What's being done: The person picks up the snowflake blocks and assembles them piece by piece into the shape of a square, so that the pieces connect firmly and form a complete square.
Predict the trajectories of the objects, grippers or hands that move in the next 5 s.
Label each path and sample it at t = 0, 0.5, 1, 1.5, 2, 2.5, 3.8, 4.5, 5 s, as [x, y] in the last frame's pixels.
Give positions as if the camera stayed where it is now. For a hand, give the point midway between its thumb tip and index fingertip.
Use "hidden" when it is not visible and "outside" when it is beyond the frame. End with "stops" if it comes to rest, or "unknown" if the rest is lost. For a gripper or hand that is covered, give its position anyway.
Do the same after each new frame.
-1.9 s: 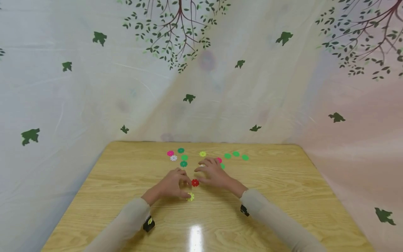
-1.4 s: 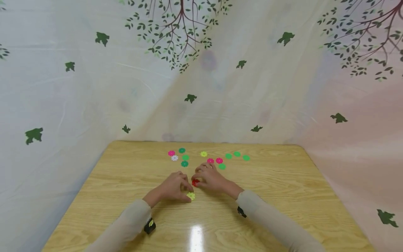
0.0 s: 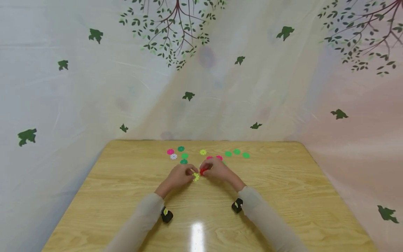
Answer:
yellow snowflake block: [196, 176] [199, 165] [200, 159] [201, 158] [201, 159] [200, 159] [193, 159] [191, 158] [190, 158]
red snowflake block: [203, 170] [204, 162] [204, 157] [205, 155] [205, 157] [204, 156] [201, 159] [197, 158] [196, 158]
left hand: [197, 176] [199, 163] [199, 156] [201, 155] [201, 155] stops
right hand: [203, 172] [205, 162] [206, 155] [207, 154] [207, 155] [206, 155] [204, 157] [212, 164] [211, 168]

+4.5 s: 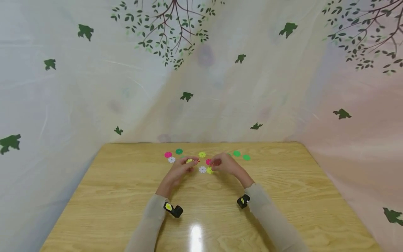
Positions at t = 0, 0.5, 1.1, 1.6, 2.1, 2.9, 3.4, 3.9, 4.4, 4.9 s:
yellow snowflake block: [190, 161] [189, 161] [191, 161] [191, 160] [191, 161] [191, 162] [191, 163] [192, 163] [191, 172] [187, 171]
yellow snowflake block: [210, 170] [210, 170] [209, 165] [204, 159] [202, 158] [201, 158] [201, 159] [202, 159] [199, 163] [194, 160]
right hand: [212, 167] [210, 170] [209, 163] [206, 158] [204, 157] [203, 156] [203, 157] [203, 157] [202, 159] [204, 162]

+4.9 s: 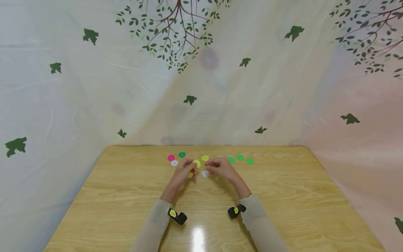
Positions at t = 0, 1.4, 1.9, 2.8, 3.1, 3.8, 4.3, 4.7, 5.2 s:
white snowflake block: [205, 174] [208, 174] [207, 163] [205, 164] [206, 165] [207, 164] [206, 164] [205, 163] [202, 164]
right hand: [207, 166] [209, 172] [207, 161] [205, 163] [206, 163] [206, 163] [206, 163] [204, 161] [216, 161]

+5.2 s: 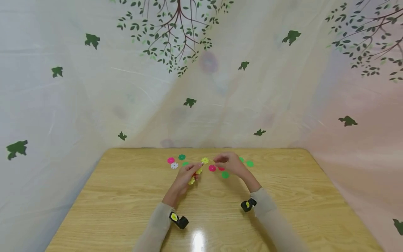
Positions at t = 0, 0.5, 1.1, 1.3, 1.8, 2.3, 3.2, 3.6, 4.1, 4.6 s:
green snowflake block: [225, 175] [225, 175] [225, 174] [222, 170] [211, 161] [207, 161] stops
right hand: [215, 163] [226, 173] [225, 175] [221, 171] [211, 159] [206, 157] stops

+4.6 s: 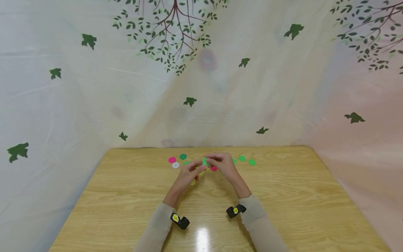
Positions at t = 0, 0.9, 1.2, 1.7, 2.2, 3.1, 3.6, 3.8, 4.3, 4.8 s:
yellow snowflake block: [193, 183] [196, 189] [195, 189] [194, 190] [196, 191] stops
red snowflake block: [196, 178] [198, 183] [197, 183] [195, 183] [197, 186] stops
white snowflake block: [203, 166] hidden hidden hidden [198, 173] stops
green snowflake block: [205, 162] [203, 165] [202, 165] [199, 165] stops
pink snowflake block: [214, 168] [214, 168] [214, 168] [214, 169] [211, 165] [206, 166] stops
right hand: [206, 158] [212, 165] [213, 169] [215, 170] [211, 166] [206, 167] stops

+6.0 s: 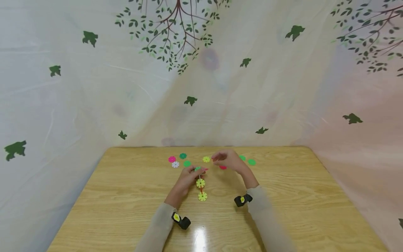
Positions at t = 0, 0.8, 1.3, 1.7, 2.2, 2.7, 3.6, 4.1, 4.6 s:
yellow snowflake block: [203, 197] [202, 196] [202, 196] [202, 196] [203, 195] [203, 195] [202, 196] [208, 198] [213, 198]
green snowflake block: [198, 169] [197, 168] [198, 168] [197, 168] [197, 168] [198, 169] [198, 168] [197, 177] [197, 179]
pink snowflake block: [223, 167] [223, 165] [224, 165] [218, 167] [213, 166] [211, 167] [209, 168] [207, 169] [205, 170]
right hand: [214, 161] [223, 165] [224, 166] [219, 165] [214, 164] [212, 165] [211, 165] [208, 165] [212, 161]

